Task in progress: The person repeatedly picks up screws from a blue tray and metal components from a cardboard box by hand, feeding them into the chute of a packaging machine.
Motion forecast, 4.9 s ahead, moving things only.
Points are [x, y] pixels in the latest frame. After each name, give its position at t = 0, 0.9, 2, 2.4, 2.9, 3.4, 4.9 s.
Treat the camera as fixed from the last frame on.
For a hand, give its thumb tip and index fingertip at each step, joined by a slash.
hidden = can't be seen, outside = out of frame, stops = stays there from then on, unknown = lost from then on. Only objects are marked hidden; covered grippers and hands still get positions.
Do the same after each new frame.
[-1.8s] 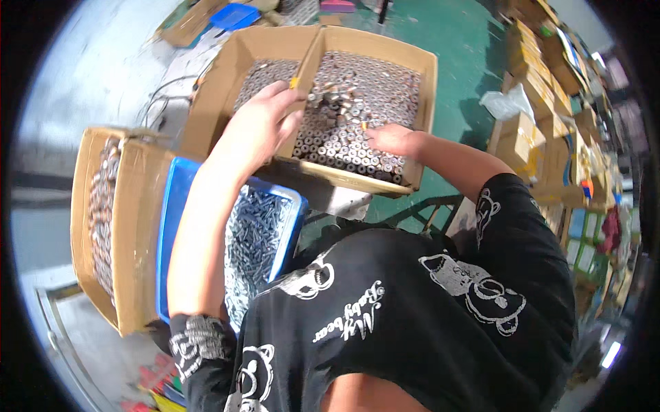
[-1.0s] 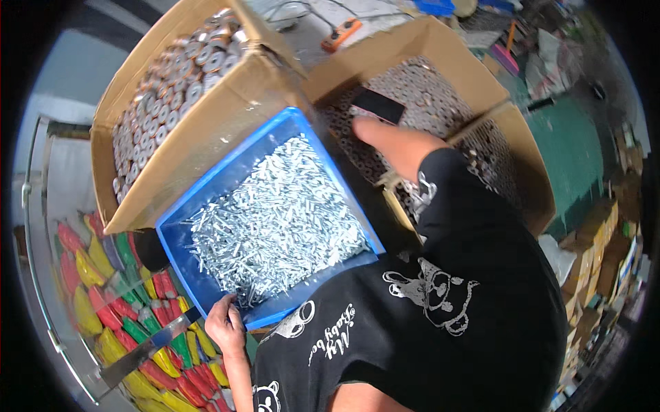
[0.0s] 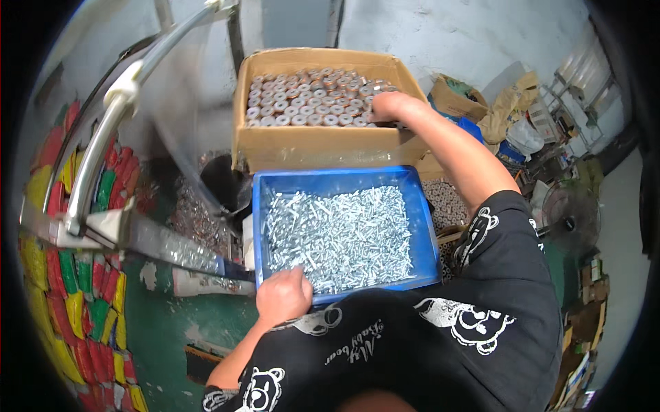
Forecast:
stack of metal ring components: [373, 107] [243, 161] hidden hidden hidden hidden hidden
handful of silver screws: hidden hidden hidden [364, 200] [347, 198] [331, 196] hidden
left hand: [302, 278]/[299, 279] [308, 273]/[301, 276] [289, 271]/[285, 266] [299, 271]/[294, 274] [315, 276]/[311, 276] [311, 279]/[306, 282] [278, 267]/[275, 264]
right hand: [372, 120]/[379, 113] [242, 172]/[250, 167] [358, 217]/[350, 213] [358, 197]/[354, 197] [334, 190]/[338, 187] [325, 198]/[331, 190] [451, 287]/[453, 279]

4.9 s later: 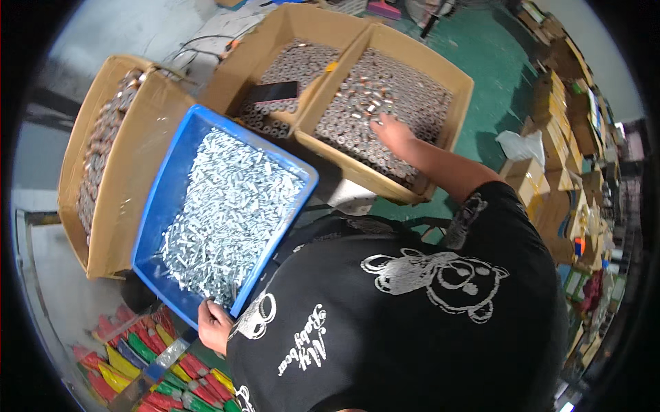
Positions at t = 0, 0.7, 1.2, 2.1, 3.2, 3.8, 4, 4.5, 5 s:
handful of silver screws: hidden hidden hidden hidden hidden [186, 204] [197, 204] [134, 275] hidden
left hand: [208, 303]/[207, 300] [213, 311]/[214, 307] [220, 308]/[220, 305] [223, 297]/[226, 303] [206, 300]/[209, 302] [212, 296]/[216, 300] [217, 292]/[221, 295] [222, 298]/[226, 302] outside
right hand: [384, 133]/[377, 123] [269, 92]/[267, 96] [276, 121]/[278, 115] [107, 242]/[91, 241] [214, 207]/[218, 202] [175, 211]/[184, 209] [196, 214]/[196, 199] [134, 281]/[132, 273] [261, 102]/[253, 106]

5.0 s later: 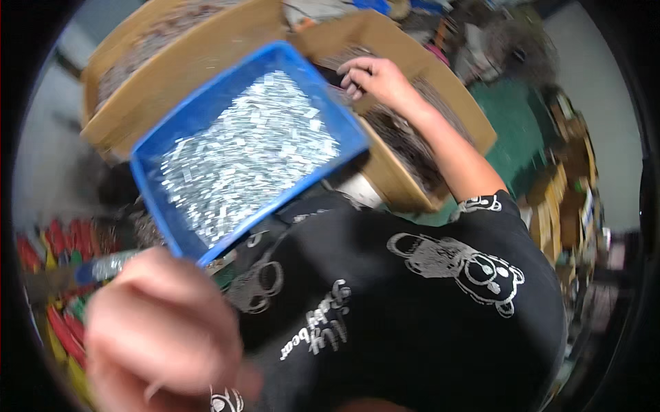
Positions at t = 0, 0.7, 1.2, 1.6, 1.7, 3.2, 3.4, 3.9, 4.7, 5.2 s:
left hand: [246, 350]/[240, 352] [310, 234]/[312, 231] [246, 170]/[256, 169] [105, 64]/[129, 66] [166, 148]/[152, 151] [242, 210]/[237, 214] [239, 203]/[232, 202] [233, 217]/[228, 213] unknown
right hand: [351, 73]/[340, 73] [422, 162]/[421, 160] [336, 81]/[339, 83] [329, 105]/[330, 105] [317, 109]/[317, 108] [151, 73]/[147, 70] [159, 53]/[158, 50] [142, 142]/[140, 139] [283, 153]/[266, 153] [264, 135]/[260, 134]

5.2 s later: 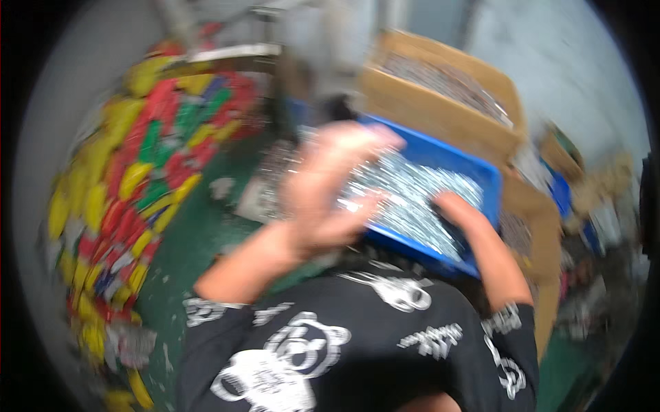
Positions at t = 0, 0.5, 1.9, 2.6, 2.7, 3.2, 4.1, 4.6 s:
handful of silver screws: hidden hidden hidden [457, 188] [454, 183] [363, 118] hidden hidden
left hand: [385, 200]/[394, 143] [379, 220]/[372, 219] [376, 222]/[369, 224] [376, 222]/[365, 225] [374, 221]/[364, 224] [376, 224]/[366, 228] [353, 205]/[353, 205] [345, 207]/[345, 207]
right hand: [434, 209]/[433, 205] [450, 212]/[445, 209] [424, 209]/[425, 191] [462, 176]/[455, 174] [459, 171]/[452, 170] [368, 102]/[361, 110] [489, 303]/[491, 299] [503, 299]/[505, 297]

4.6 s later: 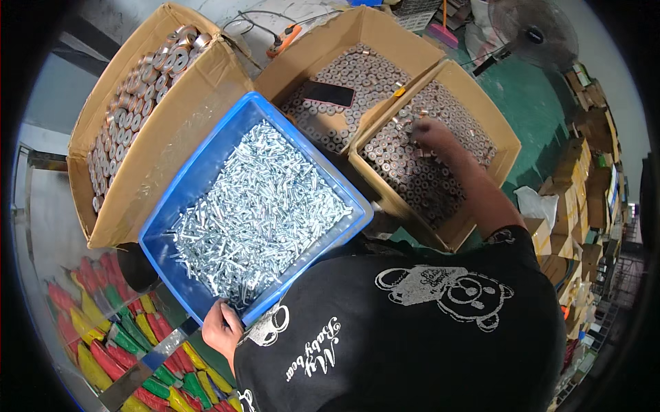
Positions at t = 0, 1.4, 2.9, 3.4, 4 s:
left hand: [221, 306]/[222, 302] [260, 284]/[256, 287] [225, 298]/[225, 299] [227, 294]/[229, 299] [234, 298]/[236, 301]
right hand: [412, 140]/[412, 135] [191, 36]/[196, 26] [258, 179]/[252, 180] [261, 190]/[249, 189] [228, 171]/[241, 166]

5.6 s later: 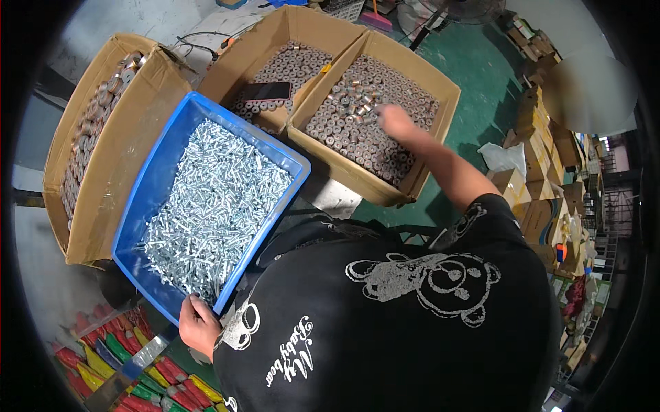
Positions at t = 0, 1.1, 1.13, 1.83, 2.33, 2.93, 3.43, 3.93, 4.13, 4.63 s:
left hand: [191, 298]/[191, 294] [206, 305]/[206, 304] [205, 304]/[205, 303] [203, 298]/[208, 307] [203, 293]/[210, 301] [200, 297]/[203, 300] [194, 298]/[198, 304] [197, 295]/[199, 298] [197, 293]/[201, 300] [202, 292]/[207, 299]
right hand: [382, 118]/[380, 115] [279, 117]/[280, 112] [281, 117]/[282, 111] [146, 81]/[147, 71] [101, 271]/[110, 246] [228, 206]/[209, 203] [208, 205]/[208, 206] [222, 220]/[210, 211] [209, 200]/[202, 194] [190, 157]/[197, 152]

